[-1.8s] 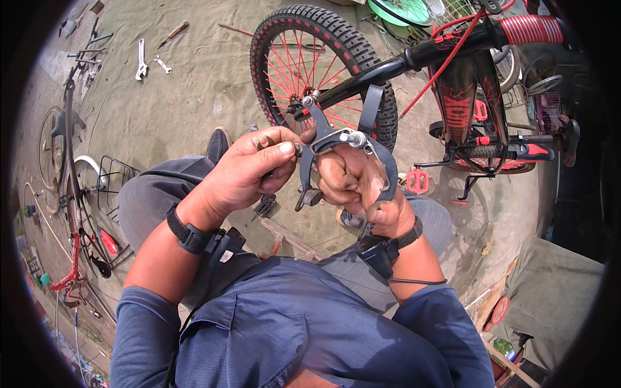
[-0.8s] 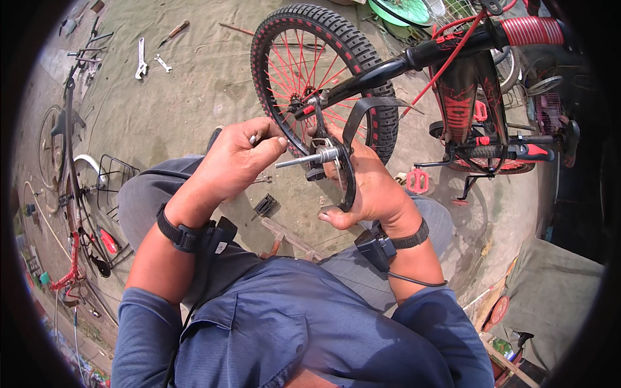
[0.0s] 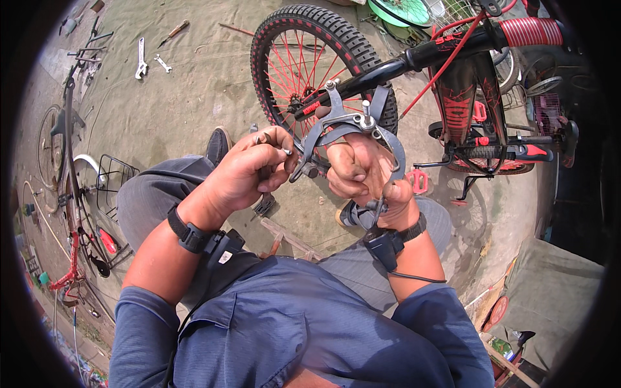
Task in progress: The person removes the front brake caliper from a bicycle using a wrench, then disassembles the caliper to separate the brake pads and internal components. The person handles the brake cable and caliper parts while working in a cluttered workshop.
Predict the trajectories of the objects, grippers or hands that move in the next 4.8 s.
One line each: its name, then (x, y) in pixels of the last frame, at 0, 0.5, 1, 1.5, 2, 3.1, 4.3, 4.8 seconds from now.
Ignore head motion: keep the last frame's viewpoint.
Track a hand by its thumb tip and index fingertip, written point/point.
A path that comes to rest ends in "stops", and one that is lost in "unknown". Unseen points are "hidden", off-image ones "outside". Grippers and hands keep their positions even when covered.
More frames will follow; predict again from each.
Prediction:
black brake caliper with bracket: (357, 123) (341, 115) (318, 125) (311, 129) (311, 125) (308, 120) (297, 105) (296, 103)
small steel wrench: (264, 141) (256, 137) (242, 149) (255, 161) (244, 157) (244, 156) (239, 151) (239, 151)
small silver nut: (288, 152) (284, 146) (276, 144) (294, 169) (299, 167) (312, 172) hidden hidden
left hand: (282, 152)/(287, 149) (277, 146)/(283, 144) (275, 148)/(276, 140) (286, 174)/(294, 161) (261, 133)/(271, 128) (271, 135)/(270, 141) (261, 126)/(261, 131) (259, 124)/(261, 130)
right hand: (385, 194)/(362, 174) (369, 169)/(340, 151) (328, 167)/(312, 146) (305, 162)/(295, 151) (307, 165)/(308, 149) (321, 167)/(300, 142) (336, 145)/(320, 135) (331, 143)/(322, 135)

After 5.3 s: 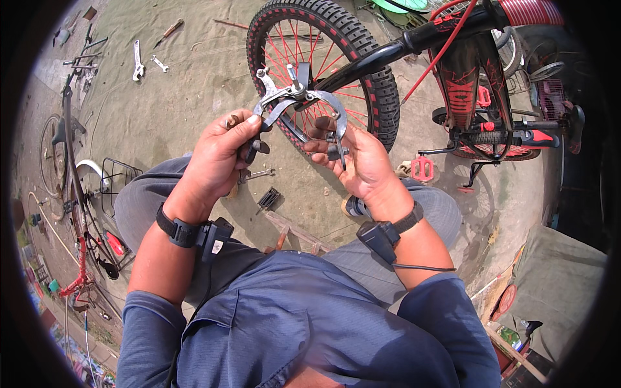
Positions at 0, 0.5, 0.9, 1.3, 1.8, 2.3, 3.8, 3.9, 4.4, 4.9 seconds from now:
black brake caliper with bracket: (296, 93) (305, 103) (303, 103) (297, 108) (311, 134) (313, 158) (304, 133) (304, 131) (302, 136) (317, 146)
small steel wrench: (238, 145) (241, 130) (240, 130) (241, 138) (252, 151) (264, 167) (213, 146) (242, 168) (234, 156) (228, 146)
left hand: (256, 116)/(260, 126) (269, 123)/(270, 135) (268, 123)/(267, 134) (269, 132)/(259, 133) (283, 157)/(281, 146) (292, 161)/(292, 149) (247, 149)/(259, 146) (272, 177)/(277, 172) (304, 186)/(310, 167) (228, 109)/(239, 103)
right hand: (342, 117)/(318, 118) (338, 123)/(322, 128) (336, 123)/(318, 124) (328, 121)/(324, 115) (322, 130)/(310, 154) (323, 162)/(328, 178) (318, 134)/(304, 145) (319, 132)/(304, 143) (313, 136)/(301, 146) (331, 135)/(324, 153)

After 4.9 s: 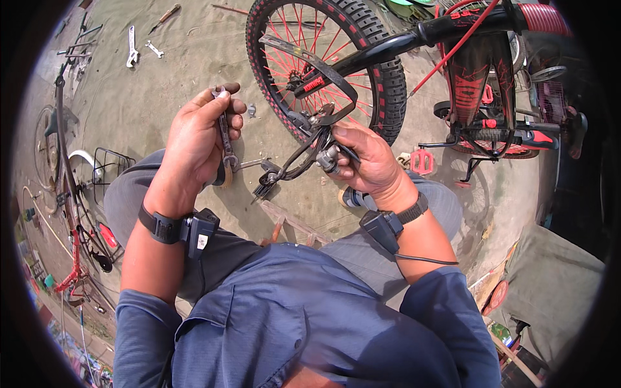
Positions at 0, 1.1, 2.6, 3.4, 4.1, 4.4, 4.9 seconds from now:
black brake caliper with bracket: (321, 136) (323, 154) (320, 160) (324, 164) (322, 171) (325, 178) (332, 160)
small steel wrench: (225, 134) hidden (274, 118) (290, 136) (279, 154) (284, 160) (292, 150)
left hand: (226, 95)/(237, 89) (296, 152)/(314, 129) (240, 84)/(251, 75) (291, 122)/(282, 116) (285, 148)/(248, 144) (289, 153)/(253, 145) (290, 145)/(269, 151)
right hand: (337, 125)/(328, 144) (336, 145)/(305, 150) (328, 150)/(321, 178) (336, 161)/(302, 171) (325, 160)/(317, 177) (316, 157)/(317, 183) (326, 124)/(326, 165)

